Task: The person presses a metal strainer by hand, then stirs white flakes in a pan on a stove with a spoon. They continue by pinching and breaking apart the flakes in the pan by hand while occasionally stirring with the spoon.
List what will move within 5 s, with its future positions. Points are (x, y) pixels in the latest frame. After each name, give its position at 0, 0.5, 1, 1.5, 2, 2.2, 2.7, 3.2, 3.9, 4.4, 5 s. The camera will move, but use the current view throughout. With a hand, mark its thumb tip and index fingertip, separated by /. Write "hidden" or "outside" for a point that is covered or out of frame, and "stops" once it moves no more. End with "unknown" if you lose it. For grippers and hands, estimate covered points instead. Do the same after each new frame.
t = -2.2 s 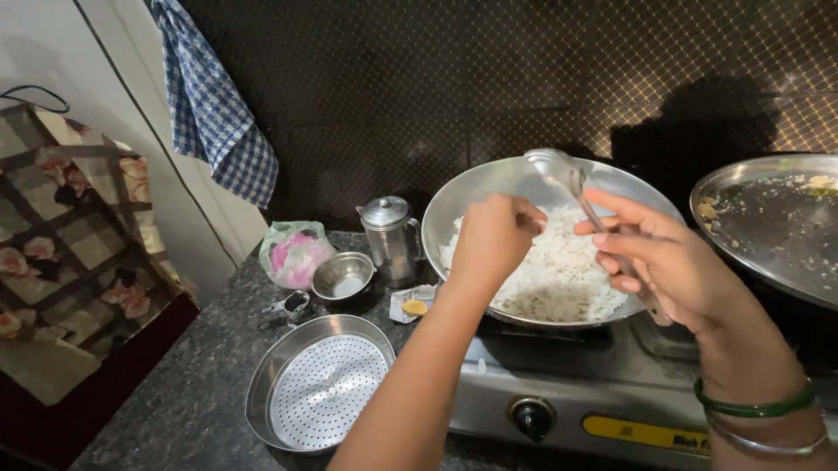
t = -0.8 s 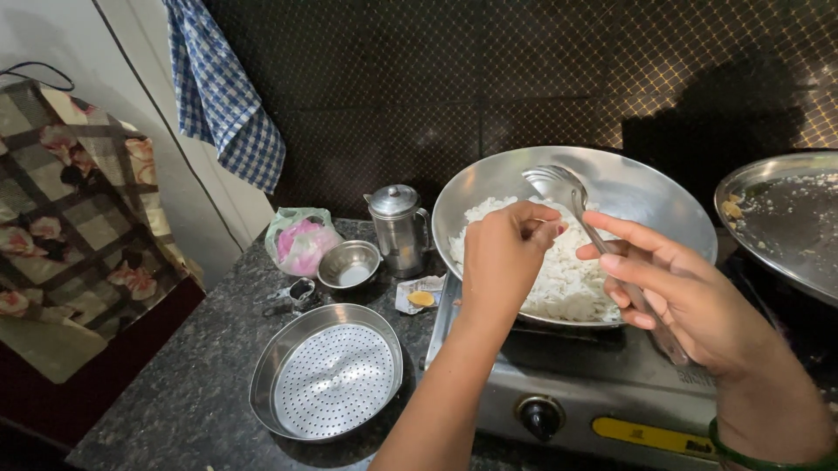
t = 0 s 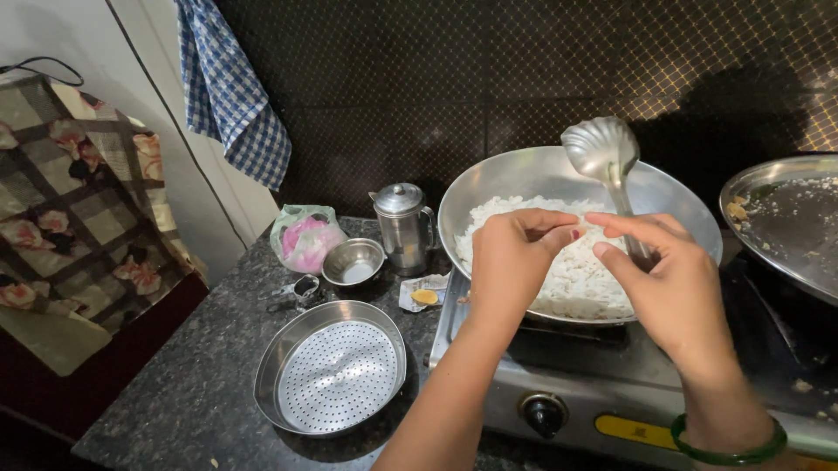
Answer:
steel serving spoon with shell-shaped bowl: (622, 203) (612, 201) (611, 202) (608, 203) (613, 198) (610, 199) (602, 205) (605, 205) (604, 199) (602, 199) (621, 186)
small yellowish food piece: (581, 222) (579, 234) (574, 235) (571, 234) (576, 232) (576, 234) (575, 233) (581, 240) (574, 233) (574, 224) (585, 222)
left hand: (573, 230)/(569, 220) (570, 231)/(571, 235) (565, 233)/(568, 234) (563, 229)/(567, 232) (568, 230)/(576, 237) (569, 234)/(575, 237) (569, 232)/(573, 235) (573, 239)/(573, 245) (565, 233)/(572, 237) (568, 224)/(575, 235) (576, 224)/(580, 236)
right hand: (594, 253)/(589, 219) (589, 238)/(591, 224) (589, 238)/(591, 226) (579, 243)/(584, 223) (584, 239)/(592, 226) (583, 242)/(590, 225) (582, 242)/(582, 223) (587, 245)/(583, 234) (585, 245)/(590, 222) (585, 239)/(589, 217) (590, 232)/(595, 224)

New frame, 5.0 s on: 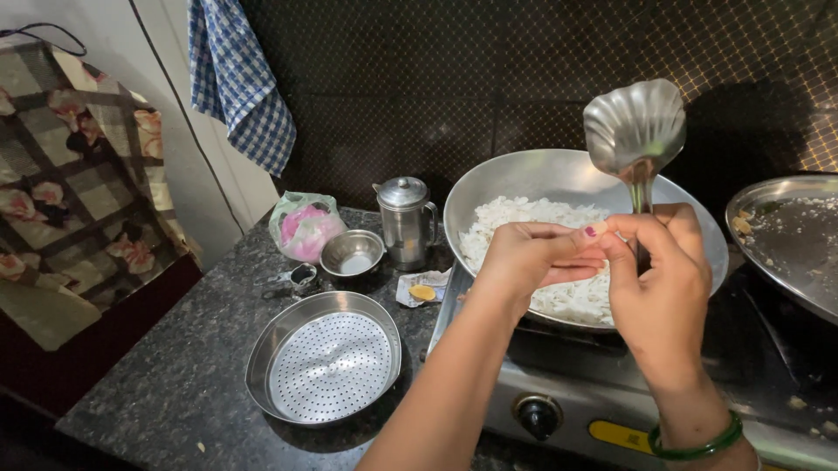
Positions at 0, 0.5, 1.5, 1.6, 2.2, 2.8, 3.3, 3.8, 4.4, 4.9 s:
steel serving spoon with shell-shaped bowl: (640, 194) (620, 199) (625, 203) (627, 203) (624, 212) (630, 218) (642, 220) (643, 229) (610, 210) (620, 217)
small yellowish food piece: (600, 228) (580, 220) (589, 229) (592, 233) (575, 227) hidden hidden hidden (619, 209) (625, 212)
left hand: (590, 230)/(592, 242) (577, 221)/(582, 224) (580, 236)/(579, 237) (583, 235)/(579, 244) (560, 230)/(567, 223) (565, 235)/(571, 230) (571, 227)/(574, 227) (568, 234)/(570, 230) (609, 213)/(613, 230) (618, 217)/(615, 230)
right hand: (605, 238)/(611, 231) (592, 240)/(597, 212) (595, 240)/(600, 229) (602, 238)/(604, 227) (596, 242)/(601, 227) (611, 247)/(604, 213) (631, 246)/(651, 211) (641, 254)/(657, 215) (619, 228)/(628, 227) (620, 239)/(637, 230)

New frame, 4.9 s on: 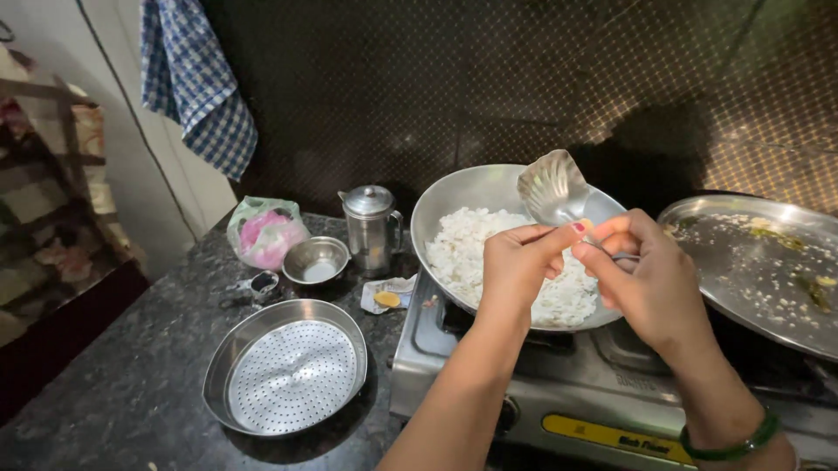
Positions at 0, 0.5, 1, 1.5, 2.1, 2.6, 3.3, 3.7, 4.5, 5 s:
steel serving spoon with shell-shaped bowl: (580, 228) (567, 204) (606, 216) (605, 220) (566, 281) (593, 267) (562, 300) (591, 240) (529, 216) (569, 196)
small yellowish food piece: (584, 224) (525, 211) (482, 206) (486, 204) (489, 208) (490, 210) (498, 215) (495, 215) (475, 211) (471, 210)
left hand: (578, 228)/(575, 240) (516, 214)/(525, 217) (473, 207)/(482, 206) (476, 208)/(485, 205) (480, 213)/(487, 210) (483, 216)/(490, 211) (490, 219)/(497, 216) (485, 219)/(494, 215) (463, 214)/(473, 211) (458, 214)/(468, 211)
right hand: (580, 248)/(595, 241) (583, 229)/(596, 216) (624, 221)/(618, 213) (621, 234)/(611, 212) (575, 285)/(583, 299) (599, 261)/(600, 259) (572, 306)/(568, 308) (610, 244)/(610, 257) (535, 218)/(507, 218) (602, 193)/(579, 190)

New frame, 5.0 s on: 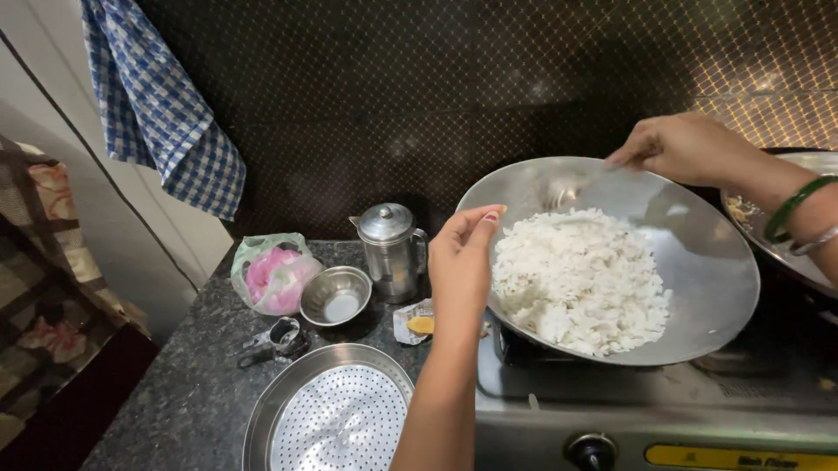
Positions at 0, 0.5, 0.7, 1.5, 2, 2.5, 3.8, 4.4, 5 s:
steel serving spoon with shell-shaped bowl: (602, 173) (586, 214) (609, 198) (630, 256) (573, 243) (619, 290) (652, 259) (631, 205) (687, 194)
small yellowish food piece: (503, 209) (504, 207) (503, 206) (515, 207) (503, 192) (506, 195) (512, 201) (510, 203) (516, 208)
left hand: (489, 218)/(498, 211) (491, 214)/(500, 207) (488, 212)/(497, 206) (503, 212)/(511, 206) (488, 201)/(498, 195) (494, 206)/(502, 196) (500, 208)/(507, 201) (499, 210)/(506, 203) (504, 214)/(511, 208)
right hand: (642, 163)/(614, 164) (592, 215)/(581, 213) (635, 195)/(622, 195) (623, 258)/(635, 260) (586, 244)/(570, 246) (648, 284)/(621, 284) (659, 267)/(658, 252) (645, 211)/(640, 225) (716, 209)/(722, 199)

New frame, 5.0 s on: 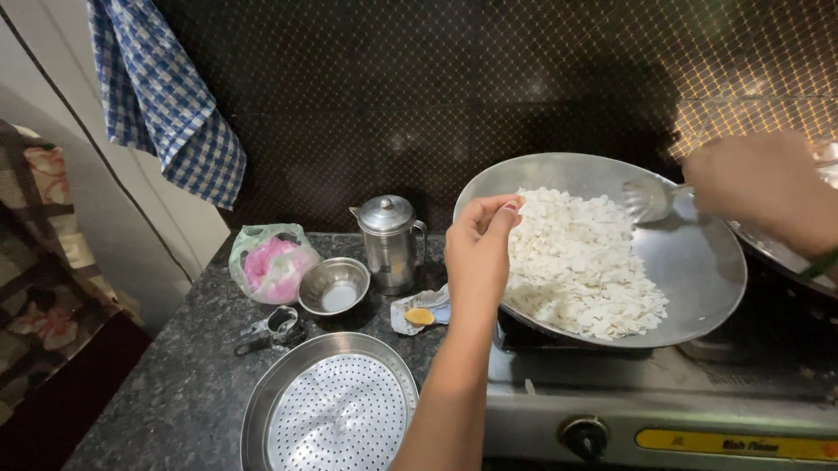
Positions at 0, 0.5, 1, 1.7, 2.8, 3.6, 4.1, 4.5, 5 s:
steel serving spoon with shell-shaped bowl: (681, 191) (567, 193) (617, 170) (623, 195) (633, 221) (656, 296) (633, 211) (620, 232) (668, 188)
small yellowish food piece: (520, 200) (499, 200) (494, 198) (507, 196) (515, 199) (532, 196) (521, 197) (523, 200) (515, 198)
left hand: (508, 206)/(514, 201) (487, 205)/(490, 198) (482, 203)/(486, 197) (495, 202)/(500, 196) (502, 203)/(506, 199) (521, 201)/(525, 194) (510, 202)/(512, 196) (514, 205)/(517, 199) (502, 203)/(508, 197)
right hand: (708, 205)/(715, 196) (566, 196)/(537, 203) (635, 177)/(625, 170) (632, 200)/(626, 190) (642, 223)/(652, 241) (683, 287)/(674, 283) (650, 217)/(644, 226) (651, 232)/(633, 225) (662, 196)/(640, 188)

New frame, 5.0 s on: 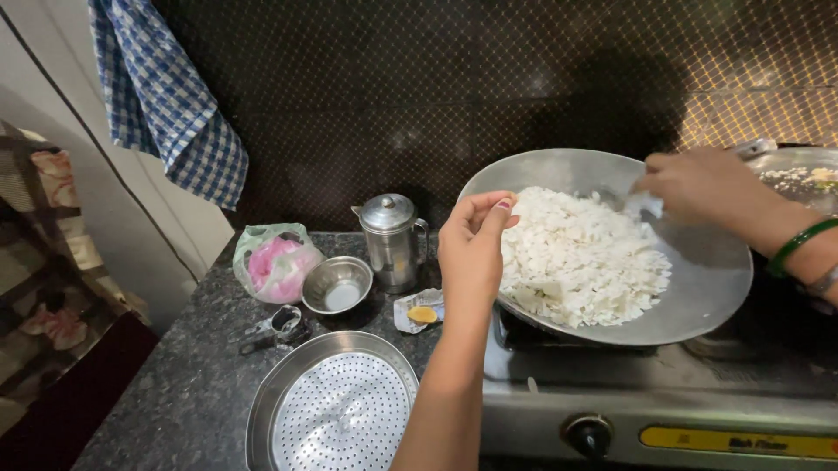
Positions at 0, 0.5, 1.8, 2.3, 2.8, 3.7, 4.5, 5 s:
steel serving spoon with shell-shaped bowl: (668, 187) (590, 257) (556, 194) (621, 175) (585, 205) (637, 237) (596, 273) (641, 233)
small yellowish food piece: (513, 198) (520, 201) (495, 199) (500, 197) (493, 201) (506, 196) stops
left hand: (501, 202)/(507, 196) (509, 205)/(513, 199) (481, 203)/(487, 199) (486, 203)/(491, 198) (480, 206)/(487, 202) (493, 201)/(500, 196) stops
right hand: (662, 194)/(639, 187) (600, 258)/(599, 270) (550, 208)/(523, 209) (646, 177)/(629, 176) (581, 213)/(565, 211) (642, 243)/(632, 238) (616, 266)/(618, 280) (645, 239)/(643, 237)

